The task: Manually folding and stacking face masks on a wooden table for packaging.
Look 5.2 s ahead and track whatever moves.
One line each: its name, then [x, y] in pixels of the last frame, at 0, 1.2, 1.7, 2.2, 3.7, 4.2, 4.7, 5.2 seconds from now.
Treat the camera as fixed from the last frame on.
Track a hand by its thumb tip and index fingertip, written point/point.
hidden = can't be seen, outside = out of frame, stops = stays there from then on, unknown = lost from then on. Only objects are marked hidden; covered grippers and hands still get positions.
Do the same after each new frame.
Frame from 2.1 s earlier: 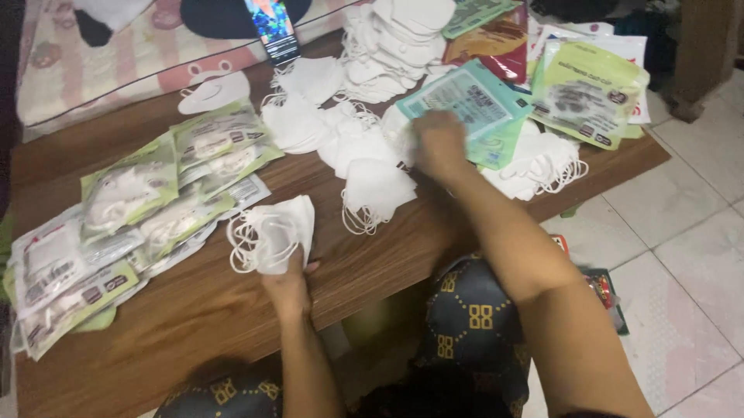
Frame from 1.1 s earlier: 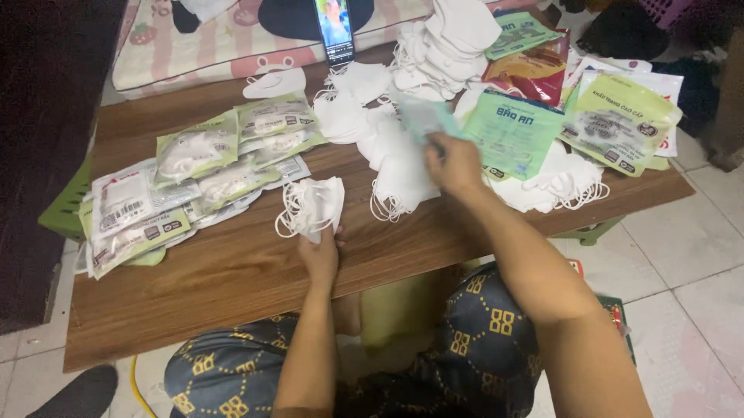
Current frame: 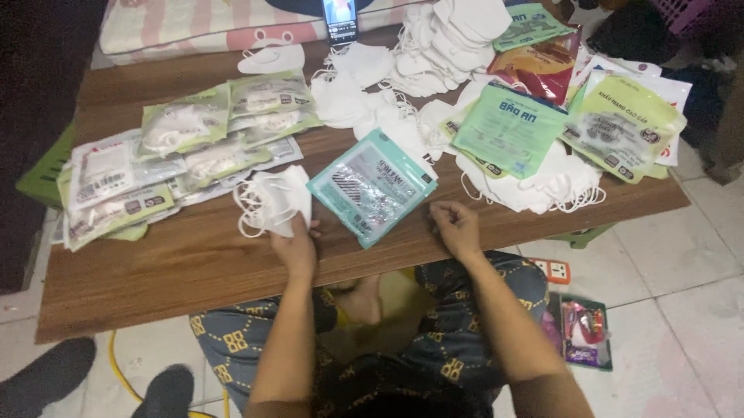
teal mask pouch: [372, 187] [344, 215] [293, 248] [292, 239] [307, 237] [330, 253] [334, 271] [175, 110]
bundle of white masks: [277, 201] [445, 215] [432, 213] [428, 219] [324, 239] [318, 252] [325, 268] hidden
left hand: [298, 213]/[295, 213] [354, 259]/[341, 229] [336, 246]/[311, 229] [327, 239]/[324, 228] [351, 254]/[355, 241] [366, 281]/[372, 268] [302, 270]/[305, 260] [160, 156]/[156, 125]
right hand: [431, 207]/[430, 203] [453, 211]/[453, 198] [437, 209]/[442, 194] [435, 214]/[436, 204] [340, 246]/[340, 248] [326, 259]/[323, 257] [320, 265]/[319, 255] [394, 199]/[395, 189]

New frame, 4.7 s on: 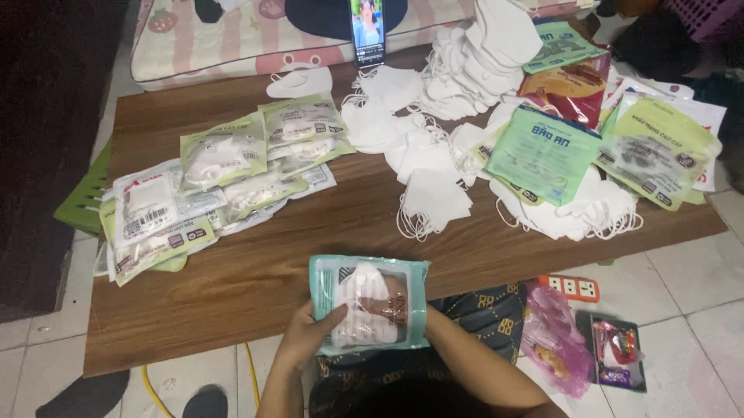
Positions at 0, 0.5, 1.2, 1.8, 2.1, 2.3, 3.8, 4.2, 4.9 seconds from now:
teal mask pouch: [369, 303] [213, 150] [217, 165] stops
stack of white masks: hidden [439, 193] [431, 194] [403, 263] [403, 260] [401, 257] [397, 270] [402, 267] [406, 267]
white face mask: hidden hidden hidden [438, 196] [438, 196] [431, 196] [410, 255] [403, 265] hidden
left hand: [344, 310]/[344, 296] [205, 203]/[203, 174] [401, 264]/[399, 249] [377, 248]/[382, 242] [376, 246]/[381, 240] [373, 246]/[378, 237] [372, 246]/[382, 242] [371, 245]/[384, 243] [376, 248]/[385, 245]
right hand: [357, 301]/[355, 288] [431, 233]/[432, 222] [440, 210]/[457, 177] [418, 249]/[418, 240] [440, 212]/[446, 202] [440, 205]/[454, 180] [418, 242]/[419, 237] [409, 250]/[411, 247] [435, 206]/[450, 180]

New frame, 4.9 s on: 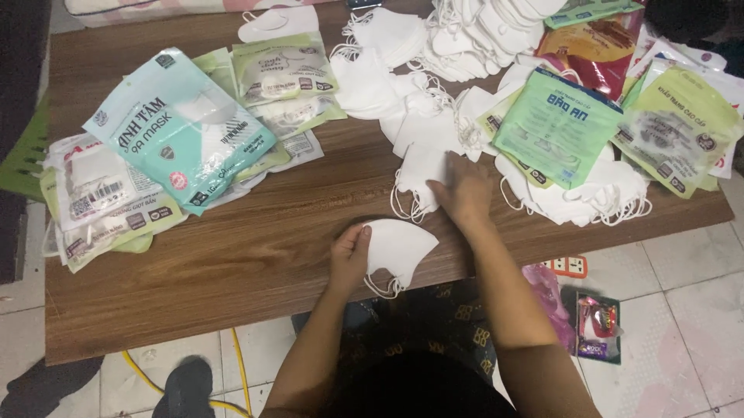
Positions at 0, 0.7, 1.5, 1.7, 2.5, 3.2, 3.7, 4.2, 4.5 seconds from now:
white face mask: [425, 174] [437, 178] [395, 245] [396, 248] hidden hidden hidden hidden hidden
white face mask: hidden hidden [435, 177] [435, 177] [422, 175] [421, 218] [398, 244] hidden hidden
right hand: [432, 183]/[450, 154] [461, 170]/[465, 166] [403, 232]/[405, 226] [401, 232]/[403, 227] [438, 182]/[449, 160] [434, 196]/[433, 187] [410, 224]/[408, 220] [433, 200]/[431, 190] [438, 183]/[458, 158]

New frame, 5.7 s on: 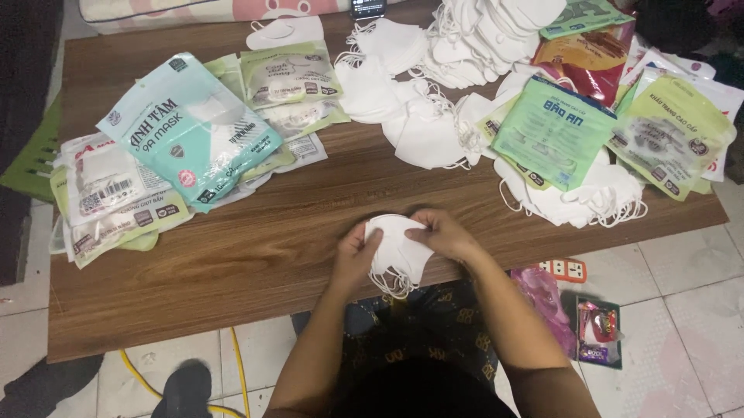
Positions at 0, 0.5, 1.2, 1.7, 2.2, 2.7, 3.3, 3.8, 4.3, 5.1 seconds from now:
white face mask: [428, 139] [426, 136] [442, 165] [407, 245] hidden hidden hidden hidden hidden hidden
white face mask: hidden hidden hidden [421, 132] [416, 126] [434, 144] [454, 181] [397, 246] [407, 262] hidden
left hand: [381, 233]/[382, 221] [372, 235]/[382, 223] [376, 234]/[380, 223] [382, 231]/[383, 225] [379, 231]/[382, 230] [377, 230]/[381, 230] [377, 230]/[382, 229] [381, 230]/[384, 230] [360, 225]/[380, 229] [379, 232]/[383, 235]
right hand: [405, 233]/[406, 230] [431, 167]/[431, 145] [462, 167]/[455, 162] [411, 227]/[401, 230] [417, 159]/[415, 137] [459, 151]/[453, 135] [430, 186]/[452, 154] [399, 226]/[397, 212] [409, 241]/[407, 235] [429, 202]/[437, 162]

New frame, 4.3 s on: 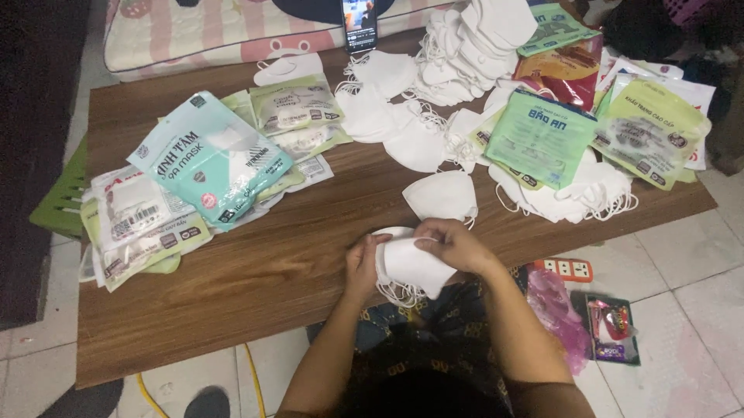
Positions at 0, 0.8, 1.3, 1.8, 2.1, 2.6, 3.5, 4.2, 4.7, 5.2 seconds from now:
white face mask: [442, 195] [432, 201] [433, 205] [442, 241] [421, 252] [412, 260] [409, 258] hidden hidden hidden
white face mask: hidden hidden hidden [444, 198] [444, 198] [444, 198] [444, 198] [433, 198] [453, 193] [414, 251]
left hand: [370, 235]/[389, 237] [388, 241]/[392, 244] [382, 239]/[387, 239] [384, 239]/[387, 238] [384, 239]/[390, 240] [379, 237]/[390, 238] [382, 237]/[390, 237] [386, 238]/[392, 245] [381, 236]/[391, 240] [382, 231]/[394, 238]
right hand: [418, 245]/[415, 240] [433, 209]/[437, 172] [436, 202]/[442, 182] [440, 225]/[440, 213] [419, 236]/[419, 231] [411, 239]/[413, 237] [406, 240]/[409, 239] [437, 198]/[444, 173] [470, 181]/[469, 175] [422, 227]/[420, 223]

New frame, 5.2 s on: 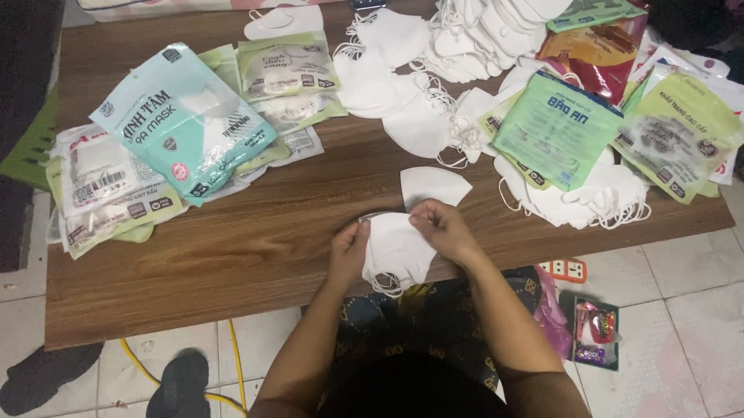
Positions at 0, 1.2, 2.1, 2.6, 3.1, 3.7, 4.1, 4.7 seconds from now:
white face mask: [434, 187] [438, 192] [399, 240] hidden hidden hidden hidden hidden
white face mask: hidden hidden [411, 131] [411, 131] [414, 136] [463, 195] [467, 200] [467, 193]
right hand: [412, 219]/[410, 214] [443, 183]/[450, 173] [398, 231]/[402, 225] [421, 165]/[420, 145] [426, 172]/[430, 167] [461, 195]/[459, 178] [473, 196]/[459, 171] [481, 174]/[477, 167]

